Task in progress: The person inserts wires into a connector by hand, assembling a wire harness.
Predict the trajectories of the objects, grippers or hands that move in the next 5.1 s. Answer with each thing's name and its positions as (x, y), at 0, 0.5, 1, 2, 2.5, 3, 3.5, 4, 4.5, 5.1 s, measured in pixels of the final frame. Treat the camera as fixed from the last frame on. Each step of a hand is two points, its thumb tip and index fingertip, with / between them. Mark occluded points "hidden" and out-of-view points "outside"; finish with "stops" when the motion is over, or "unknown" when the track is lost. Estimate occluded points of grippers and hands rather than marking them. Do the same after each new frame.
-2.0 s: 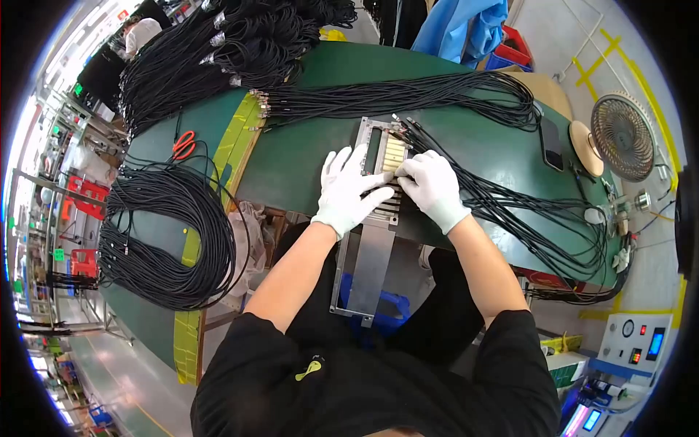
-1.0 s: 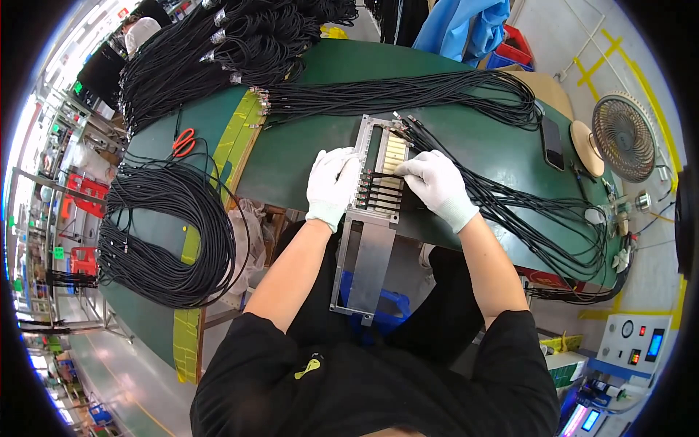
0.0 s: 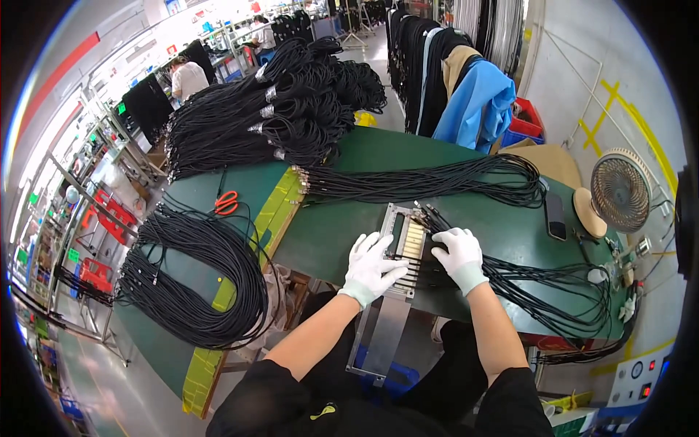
metal wire fixture with hinged lid: (402, 251) (401, 252) (401, 253) (399, 251) (400, 252) (400, 253) (400, 249) (407, 265) stops
left hand: (404, 273)/(402, 263) (402, 269)/(402, 261) (399, 266)/(400, 260) (382, 245)/(377, 243) (375, 241)/(374, 239) (378, 242)/(379, 238) (405, 263)/(405, 243) (409, 274)/(412, 266) (395, 247)/(392, 247) (394, 246)/(391, 245)
right hand: (436, 249)/(436, 241) (434, 247)/(439, 240) (437, 238)/(439, 234) (421, 256)/(424, 253) (430, 250)/(431, 246) (425, 246)/(427, 242) (423, 247)/(426, 242) (444, 234)/(446, 231) (420, 256)/(422, 250) (419, 258)/(420, 247)

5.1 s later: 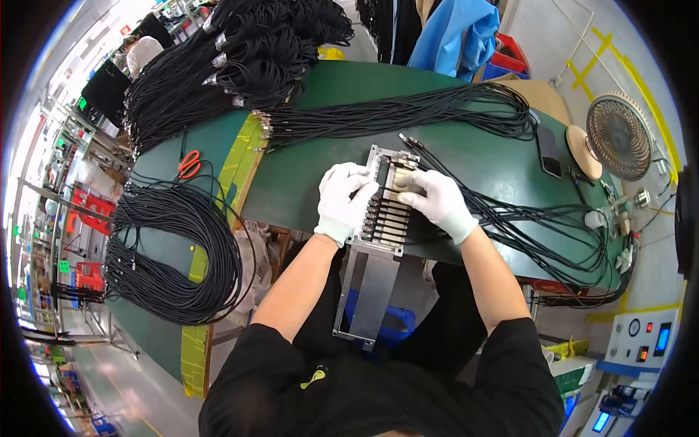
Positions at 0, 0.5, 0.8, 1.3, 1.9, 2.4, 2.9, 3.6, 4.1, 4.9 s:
left hand: (372, 186)/(368, 185) (364, 183)/(362, 178) (368, 186)/(367, 179) (397, 208)/(399, 197) (395, 196)/(387, 193) (383, 183)/(377, 181) (365, 178)/(366, 174) (403, 207)/(402, 189) (407, 201)/(408, 193) (401, 187)/(392, 183)
right hand: (401, 198)/(401, 185) (411, 192)/(414, 189) (411, 195)/(414, 191) (424, 179)/(430, 173) (397, 205)/(398, 190) (419, 190)/(419, 185) (414, 187)/(419, 184) (417, 189)/(422, 185) (444, 166)/(446, 163) (414, 190)/(414, 182)

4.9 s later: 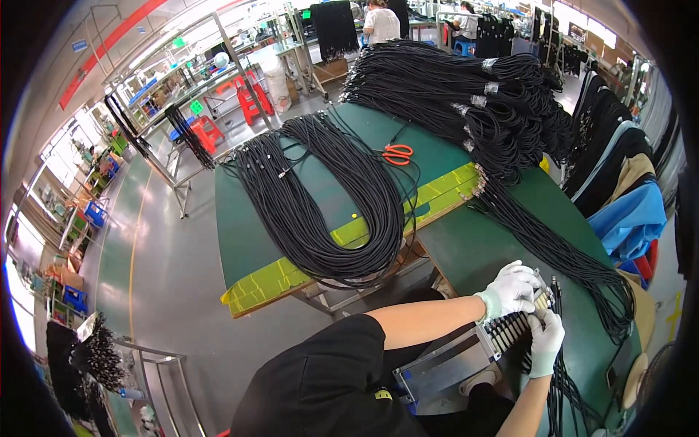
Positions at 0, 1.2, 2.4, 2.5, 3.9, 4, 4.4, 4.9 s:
left hand: (529, 311)/(526, 303) (520, 277)/(519, 274) (527, 301)/(523, 295) (527, 298)/(522, 293) (526, 297)/(522, 291) (524, 292)/(522, 286) (523, 289)/(519, 285) (524, 277)/(523, 272)

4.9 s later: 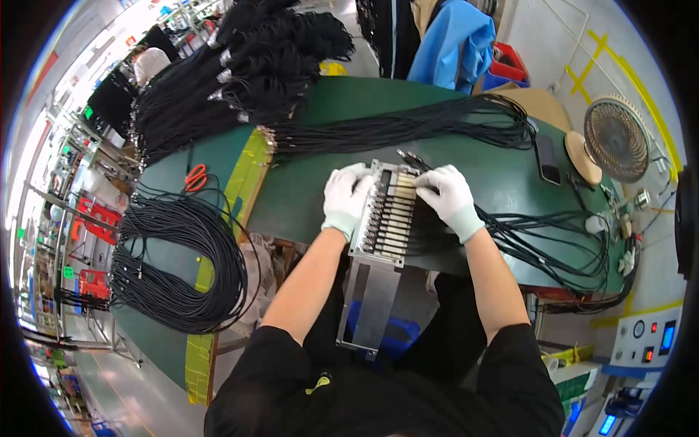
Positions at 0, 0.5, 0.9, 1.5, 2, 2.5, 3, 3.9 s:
left hand: (372, 180)/(369, 176) (370, 183)/(372, 182) (399, 203)/(399, 188) (391, 190)/(385, 186) (381, 183)/(375, 178) (373, 180)/(375, 176) (395, 193)/(395, 177) (388, 181)/(382, 181)

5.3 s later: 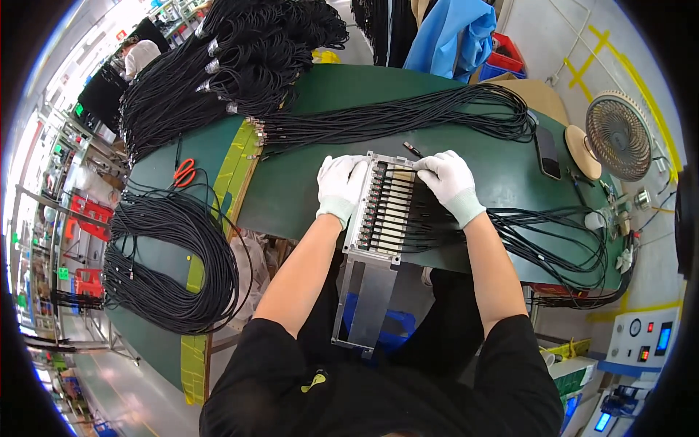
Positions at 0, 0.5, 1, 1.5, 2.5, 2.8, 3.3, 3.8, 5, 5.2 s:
left hand: (363, 164)/(365, 164) (399, 192)/(399, 174) (398, 183)/(396, 171) (379, 169)/(375, 154) (364, 160)/(364, 158) (386, 172)/(386, 159) (397, 181)/(400, 165) (330, 190)/(328, 171) (320, 203)/(320, 182) (332, 211)/(330, 188)
right hand: (421, 173)/(419, 168) (420, 177)/(419, 172) (434, 160)/(436, 158) (393, 179)/(400, 172) (422, 171)/(423, 165) (418, 170)/(420, 166) (398, 261)/(375, 241) (376, 281)/(363, 262) (374, 265)/(370, 224) (385, 251)/(384, 227)

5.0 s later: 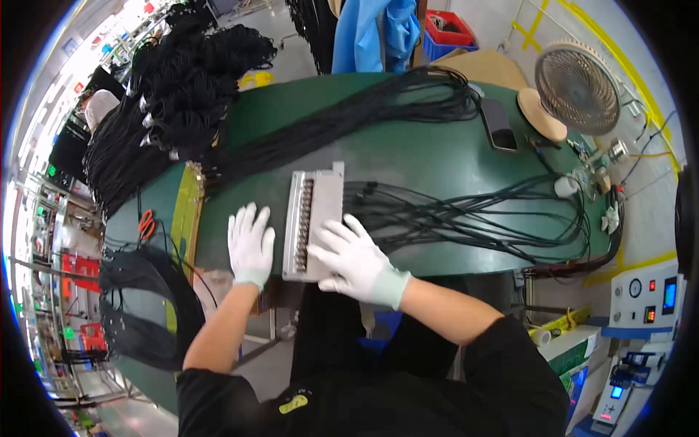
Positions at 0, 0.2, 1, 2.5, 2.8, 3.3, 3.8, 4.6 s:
metal wire fixture with hinged lid: hidden hidden (552, 429) (552, 429) (544, 416) (551, 411) (528, 273) (257, 218)
bunch of black cables: hidden hidden outside outside outside outside (456, 383) (255, 302)
left hand: (271, 231)/(267, 211) (284, 237)/(278, 215) (269, 215)/(265, 196) outside outside outside (443, 426)/(450, 421) (296, 314)/(302, 306)
right hand: (326, 285)/(313, 247) (332, 271)/(327, 247) outside outside outside outside (570, 312)/(578, 294) (297, 171)/(316, 170)

